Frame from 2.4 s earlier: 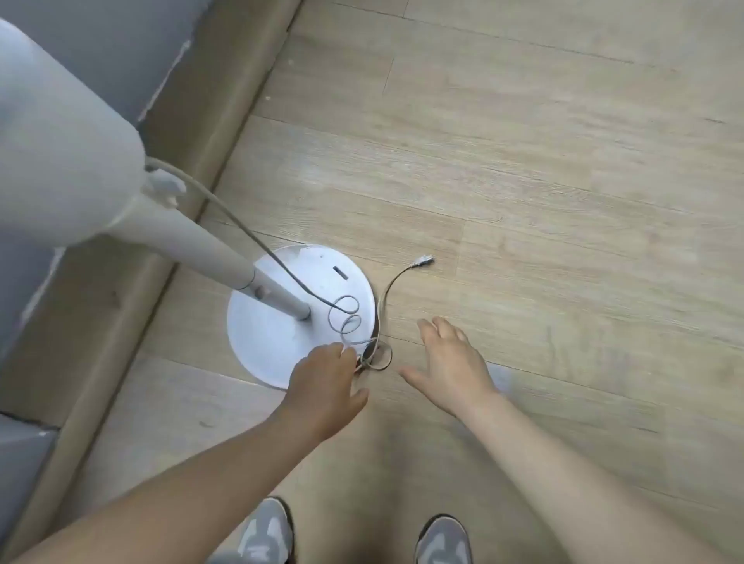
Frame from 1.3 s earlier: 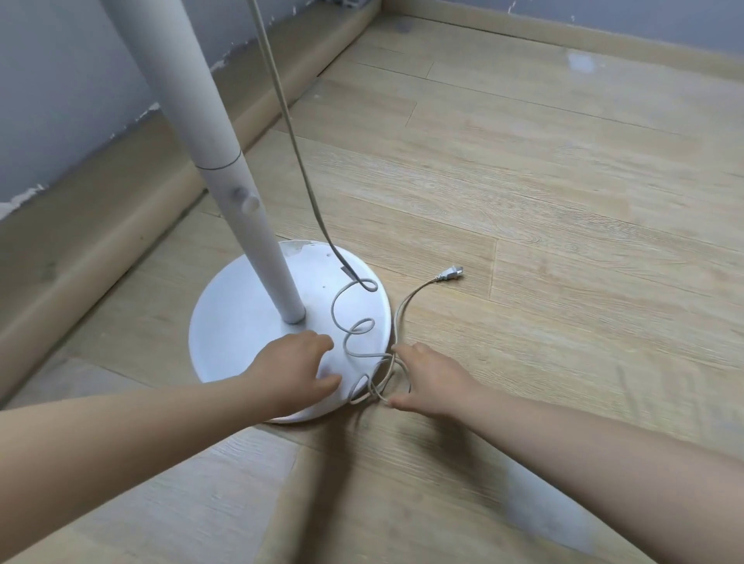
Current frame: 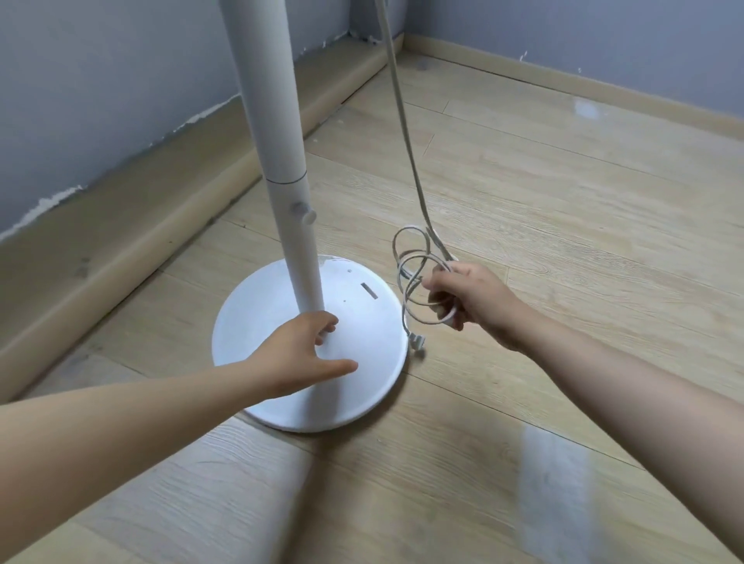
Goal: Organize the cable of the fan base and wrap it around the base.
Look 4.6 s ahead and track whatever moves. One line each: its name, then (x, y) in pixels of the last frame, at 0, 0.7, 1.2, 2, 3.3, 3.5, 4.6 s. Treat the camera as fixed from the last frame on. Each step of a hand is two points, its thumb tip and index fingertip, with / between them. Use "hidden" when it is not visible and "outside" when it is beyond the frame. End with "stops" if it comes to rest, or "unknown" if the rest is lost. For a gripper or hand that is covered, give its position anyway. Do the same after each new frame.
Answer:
white pedestal fan: (291, 203) (291, 203) (291, 203) (291, 203) (295, 211) (298, 216) (289, 201)
gray power cord with plug: (421, 270) (394, 266) (363, 315) (362, 327) (368, 315) (362, 319) (362, 319)
left hand: (355, 362)/(338, 318) (312, 329)/(312, 343) (279, 339)/(275, 351) (276, 349)/(209, 323) (274, 334)/(213, 343) (266, 331)/(205, 343) (252, 324)/(213, 332)
right hand: (422, 282)/(435, 293) (399, 280)/(406, 283) (375, 332)/(377, 333) (359, 334)/(402, 322) (357, 328)/(400, 327) (345, 326)/(385, 328) (344, 327)/(365, 328)

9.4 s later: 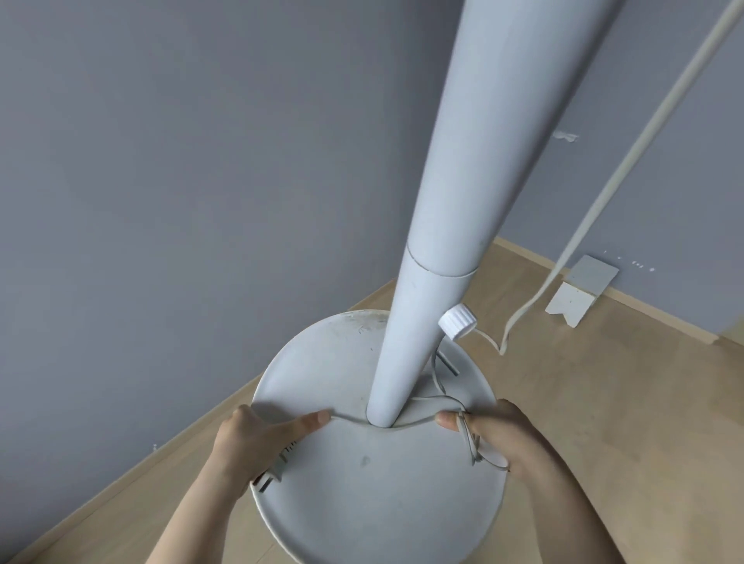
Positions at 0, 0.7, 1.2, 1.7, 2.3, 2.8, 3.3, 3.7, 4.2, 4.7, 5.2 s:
white pedestal fan: (425, 307) (411, 206) (419, 165) (436, 140) (484, 113) (515, 109) (534, 95) (553, 91) (560, 87) (542, 83) (531, 77)
gray power cord with plug: (453, 401) (423, 263) (422, 210) (429, 179) (483, 147) (514, 138) (532, 124) (554, 117) (570, 110) (555, 106) (547, 99)
left hand: (334, 416)/(274, 438) (347, 263)/(313, 287) (357, 200)/(336, 224) (373, 169)/(353, 179) (433, 136)/(412, 156) (468, 126)/(446, 146) (491, 110)/(469, 130) (511, 112)/(490, 125) (535, 104)/(511, 125) (527, 97)/(503, 119) (530, 94)/(507, 116)
right hand: (433, 418)/(450, 420) (412, 277)/(435, 286) (408, 212)/(429, 234) (415, 182)/(432, 197) (473, 145)/(487, 169) (503, 135)/(514, 162) (523, 126)/(532, 145) (545, 124)/(552, 129) (565, 114)/(566, 130) (549, 114)/(552, 124) (544, 103)/(541, 120)

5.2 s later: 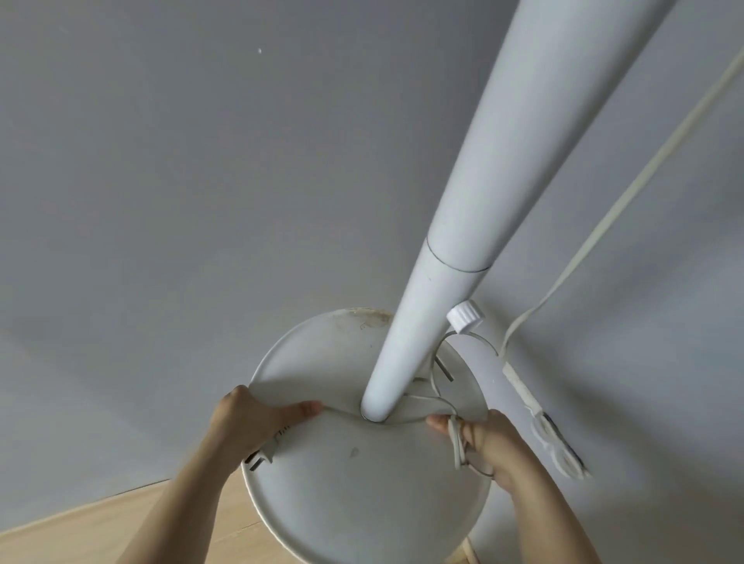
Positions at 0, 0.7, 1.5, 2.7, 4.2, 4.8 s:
white pedestal fan: (437, 302) (432, 307) (404, 328) (385, 368) (375, 414) (375, 416)
gray power cord with plug: (448, 402) (473, 397) (456, 394) (409, 433) (402, 460) (395, 464)
left hand: (327, 407)/(279, 412) (380, 461)/(330, 485) (381, 448)/(349, 472) (357, 461)/(339, 477) (360, 491)/(347, 502) (356, 492)/(342, 503)
right hand: (422, 420)/(445, 422) (461, 425)/(471, 420) (449, 414)/(455, 414) (403, 447)/(408, 445) (403, 473)/(401, 462) (393, 474)/(393, 471)

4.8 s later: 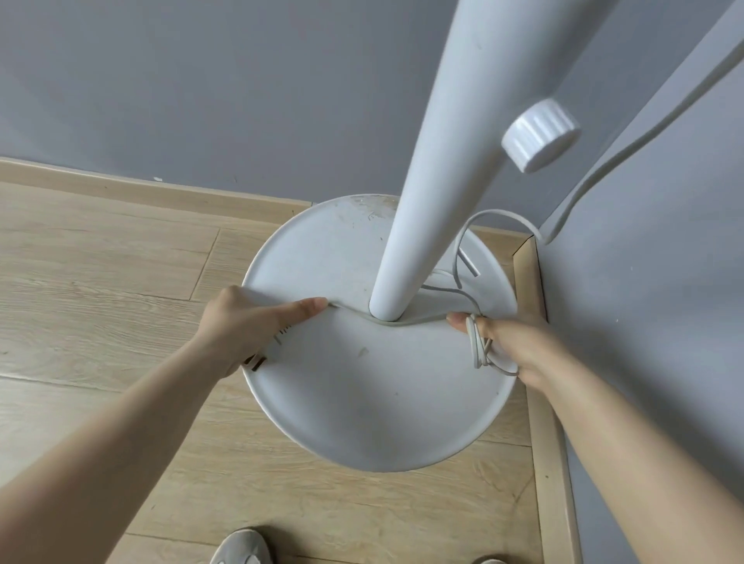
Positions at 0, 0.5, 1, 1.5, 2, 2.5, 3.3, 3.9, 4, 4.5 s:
white pedestal fan: (467, 128) (444, 162) (440, 180) (429, 188) (408, 205) (404, 206) (391, 186) (394, 195) (392, 194) (383, 188)
gray power cord with plug: (468, 298) (451, 299) (450, 294) (444, 288) (437, 294) (432, 293) (427, 288) (428, 290) stops
left hand: (328, 301)/(290, 317) (332, 302)/(297, 315) (348, 298)/(310, 307) (351, 293)/(314, 303) (351, 301)/(314, 312) (346, 299)/(315, 308) (351, 290)/(311, 300) (346, 293)/(291, 292) (348, 293)/(292, 293) (337, 301)/(294, 296)
right hand: (448, 324)/(452, 319) (436, 319)/(444, 318) (435, 313)/(447, 312) (432, 308)/(443, 306) (427, 312)/(437, 309) (423, 310)/(434, 308) (422, 304)/(444, 304) (421, 305)/(436, 307) (420, 302)/(442, 306) (423, 305)/(460, 312)

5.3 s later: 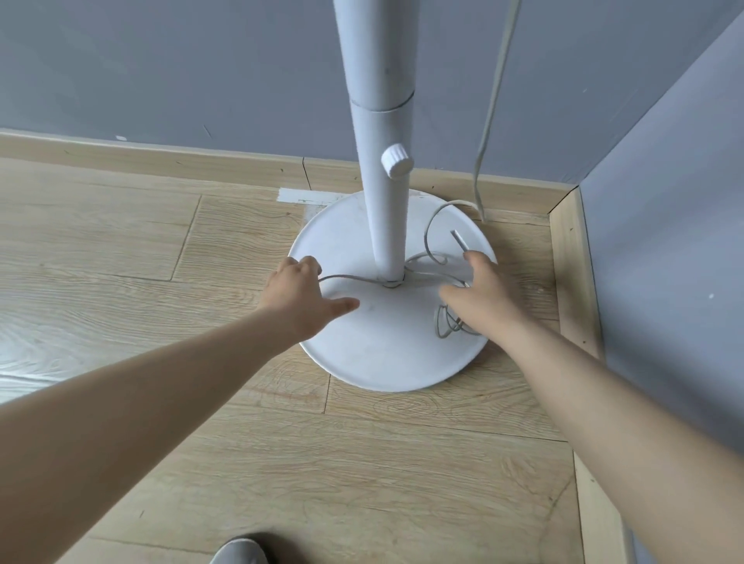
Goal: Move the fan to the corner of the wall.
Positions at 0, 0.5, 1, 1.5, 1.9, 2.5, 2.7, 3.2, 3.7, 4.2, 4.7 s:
white pedestal fan: (385, 157) (385, 157) (385, 157) (385, 157) (385, 157) outside outside hidden hidden hidden hidden
left hand: (357, 298)/(316, 267) (376, 282)/(309, 246) unknown
right hand: (448, 285)/(454, 259) (498, 283)/(511, 235) unknown

